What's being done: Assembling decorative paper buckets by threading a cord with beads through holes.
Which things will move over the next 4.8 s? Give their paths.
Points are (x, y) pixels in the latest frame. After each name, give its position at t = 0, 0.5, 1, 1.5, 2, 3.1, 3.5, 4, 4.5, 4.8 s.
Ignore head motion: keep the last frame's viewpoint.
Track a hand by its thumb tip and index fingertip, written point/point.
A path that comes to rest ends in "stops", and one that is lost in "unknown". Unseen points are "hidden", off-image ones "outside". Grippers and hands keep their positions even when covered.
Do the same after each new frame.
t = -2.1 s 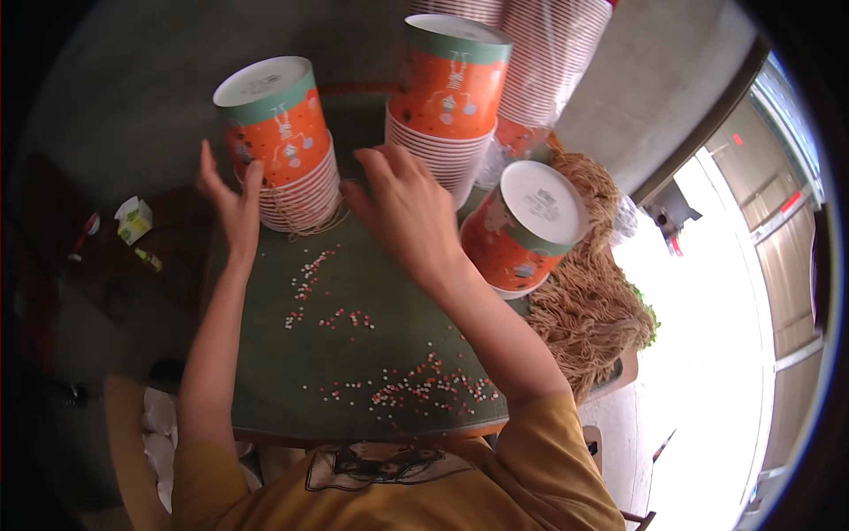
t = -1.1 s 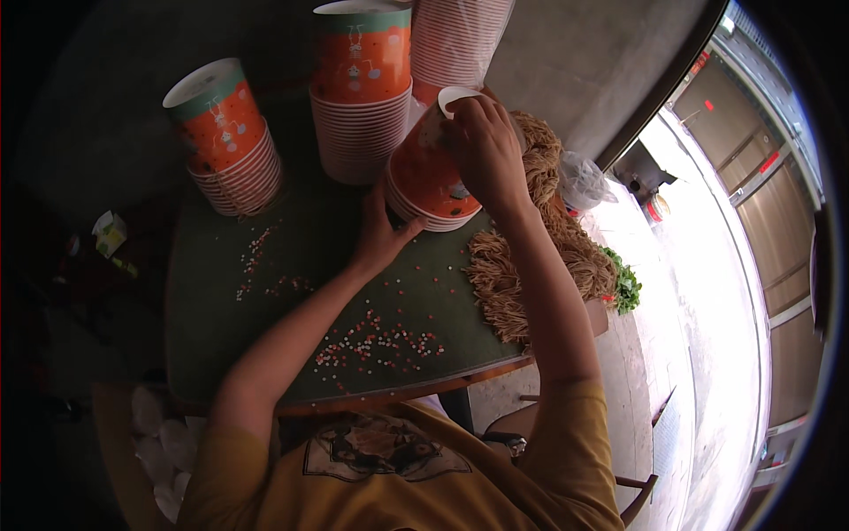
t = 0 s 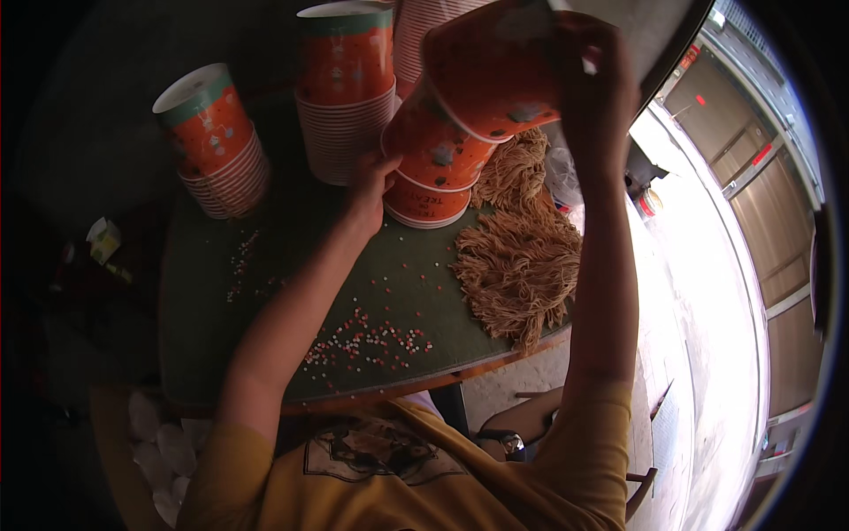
orange paper bucket: (494, 69) (542, 194) (508, 174) (509, 181) (515, 185) stops
orange paper bucket: (438, 146) (437, 109) (416, 111) (323, 114) (280, 274) (276, 297) (276, 297) (276, 297) (276, 274) (277, 263)
thin tan cord: hidden hidden hidden hidden hidden (422, 310) (416, 335) (409, 349) (393, 323) (392, 315)
left hand: (399, 150)/(399, 148) (376, 128)/(379, 126) (332, 108)/(344, 105) (227, 108)/(258, 78) (245, 238)/(249, 218) (277, 332)/(291, 297) (307, 354)/(311, 333) (281, 377)/(277, 355) (241, 309)/(261, 281) (233, 292)/(250, 268)
right hand: (556, 39)/(563, 21) (613, 218)/(591, 203) (559, 204)/(548, 194) (560, 200)/(559, 194) (495, 272)/(497, 261) (335, 322)/(337, 325) (324, 334)/(321, 347) (317, 373)/(321, 369) (312, 330)/(321, 323) (312, 302)/(322, 295)

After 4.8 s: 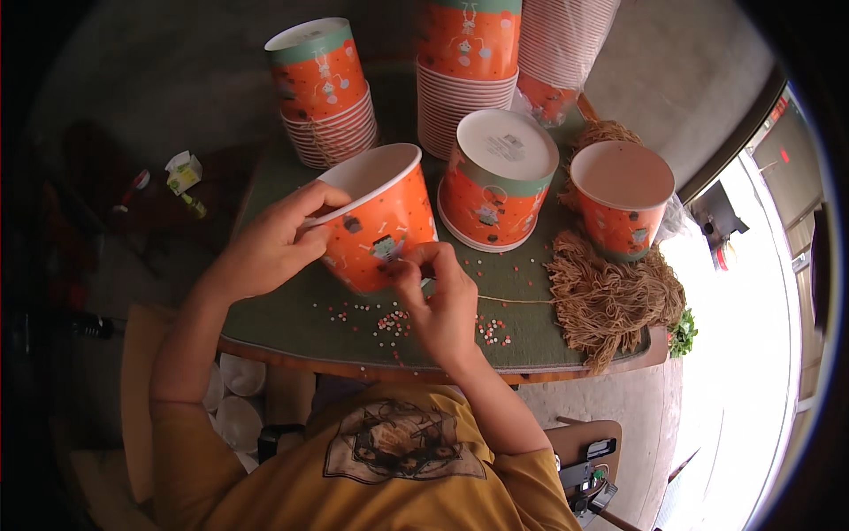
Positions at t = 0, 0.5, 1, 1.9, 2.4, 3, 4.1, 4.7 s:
orange paper bucket: (375, 218) (345, 220) (349, 217) (359, 219) stops
thin tan cord: (483, 297) (475, 286) (476, 286) (512, 293) (502, 272) (502, 293) (524, 302) (518, 299)
left hand: (323, 236)/(346, 216) (342, 256)/(364, 222) (360, 265)/(378, 233) (387, 248)/(382, 241) (409, 227)/(413, 214) (426, 236)/(428, 242) (417, 233)/(432, 225) (414, 230)/(424, 215)
right hand: (402, 266)/(415, 261) (385, 254)/(401, 251) (383, 256)/(400, 252) (428, 249)/(433, 244) (406, 219)/(402, 222) (424, 223)/(429, 229) (435, 256)/(436, 250) (422, 242)/(437, 241)

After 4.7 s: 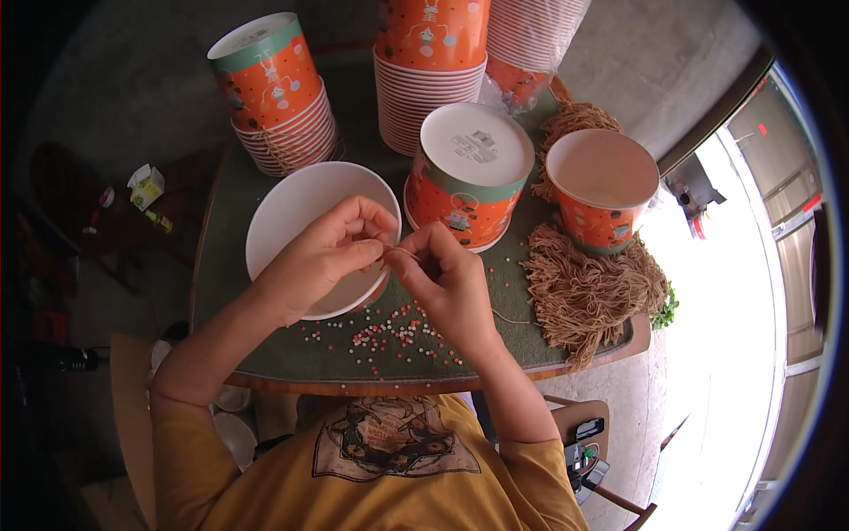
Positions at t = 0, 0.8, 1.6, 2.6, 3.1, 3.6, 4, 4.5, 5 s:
thin tan cord: (497, 315) (495, 314) (486, 307) (480, 303) stops
left hand: (381, 249)/(391, 230) (371, 265)/(389, 233) (375, 268)/(373, 257) (367, 261)/(372, 243) (365, 274)/(374, 254) (370, 266)/(373, 260) (373, 271)/(379, 243) (365, 274)/(377, 247) (376, 284)/(364, 264)
right hand: (391, 259)/(407, 256) (389, 259)/(402, 258) (387, 268)/(397, 266) (383, 283)/(395, 272) (382, 279)/(395, 270) (384, 281)/(398, 275) (401, 267)/(400, 268) (393, 269)/(396, 266) (400, 262)/(390, 271)

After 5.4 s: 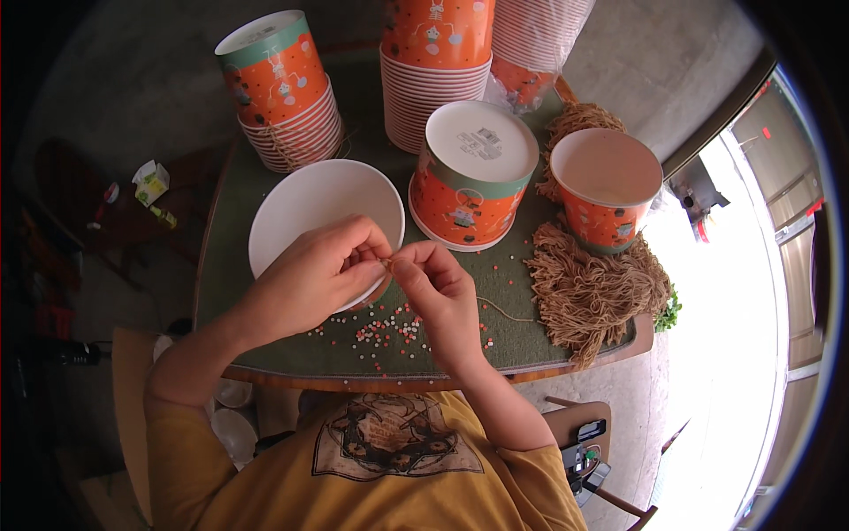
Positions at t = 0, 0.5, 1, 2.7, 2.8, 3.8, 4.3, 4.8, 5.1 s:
orange paper bucket: (326, 234) (326, 234) (326, 234) (326, 234) (326, 234) (325, 228) (328, 223) (358, 198) (337, 200)
thin tan cord: (483, 300) (480, 297) (479, 296) (493, 303) (493, 303) (455, 316) (356, 352) (329, 342) (394, 354)
left hand: (379, 269)/(378, 260) (371, 259)/(371, 253) (372, 258)/(369, 250) (385, 270)/(394, 242) (387, 271)/(399, 244) (363, 270)/(378, 254) (349, 306)/(360, 301) (323, 261)/(331, 271) (305, 244)/(308, 254)
right hand: (399, 264)/(396, 265) (385, 272)/(393, 266) (380, 273)/(391, 267) (411, 258)/(403, 268) (411, 259)/(403, 268) (373, 305)/(374, 313) (356, 366)/(350, 369) (341, 374)/(341, 369) (319, 357)/(326, 354)

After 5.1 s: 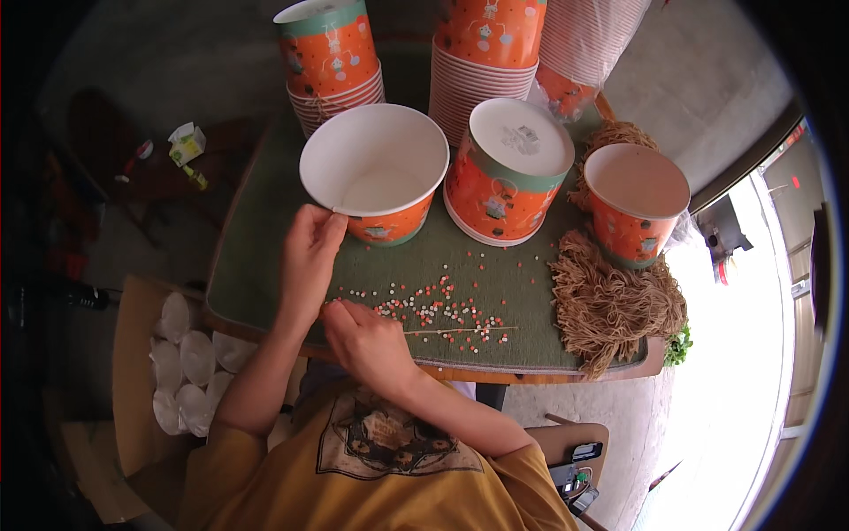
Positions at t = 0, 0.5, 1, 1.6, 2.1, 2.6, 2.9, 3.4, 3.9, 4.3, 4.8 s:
orange paper bucket: (375, 174) (373, 172) (358, 192) (330, 200) (330, 200) (330, 200) (330, 200) (330, 200) (319, 194) (314, 178) (329, 170)
thin tan cord: (409, 333) (372, 302) (419, 197) (381, 221) (390, 227) (385, 229) (384, 225) (389, 220) (361, 200) (329, 174) (356, 166)
left hand: (339, 211)/(340, 221) (340, 253)/(344, 257) (312, 189)/(301, 195) (403, 309)/(376, 290) (395, 331)/(386, 331) (403, 322)/(407, 332) (424, 312)/(429, 297) (401, 315)/(400, 320) (333, 244)/(340, 216) (293, 212)/(310, 196) (319, 203)/(336, 188)
right hand: (333, 327)/(340, 324) (384, 326)/(383, 299) (559, 238)/(542, 228) (427, 241)/(405, 230) (434, 274)/(422, 265) (434, 275)/(416, 263) (439, 265)/(423, 251) (429, 318)/(410, 280) (417, 279)/(418, 271) (349, 237)/(342, 221) (360, 233)/(352, 211)

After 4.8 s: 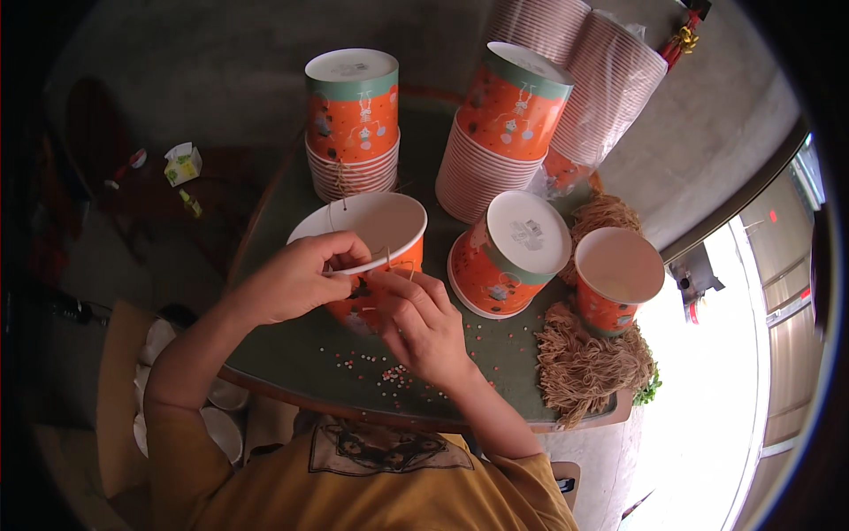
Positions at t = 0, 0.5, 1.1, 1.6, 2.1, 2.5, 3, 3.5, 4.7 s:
orange paper bucket: (362, 256) (369, 255) (369, 256) (365, 261) (385, 269) stops
thin tan cord: (387, 255) (404, 260) (413, 263) (408, 262) (348, 258) (344, 248) (415, 263) (372, 247) (370, 255)
left hand: (350, 286)/(367, 272) (365, 288)/(386, 268) (381, 299)/(397, 278) (398, 292)/(396, 291) (417, 293)/(422, 282) (428, 293)/(429, 294) (436, 300)/(443, 302) (443, 296)/(438, 310) (429, 302)/(437, 285)
right hand: (386, 316)/(385, 300) (407, 296)/(414, 291) (407, 299)/(420, 291) (413, 307)/(426, 301) (428, 291)/(429, 293) (454, 298)/(457, 283) (445, 291)/(445, 272) (455, 315)/(460, 300) (439, 311)/(448, 305)

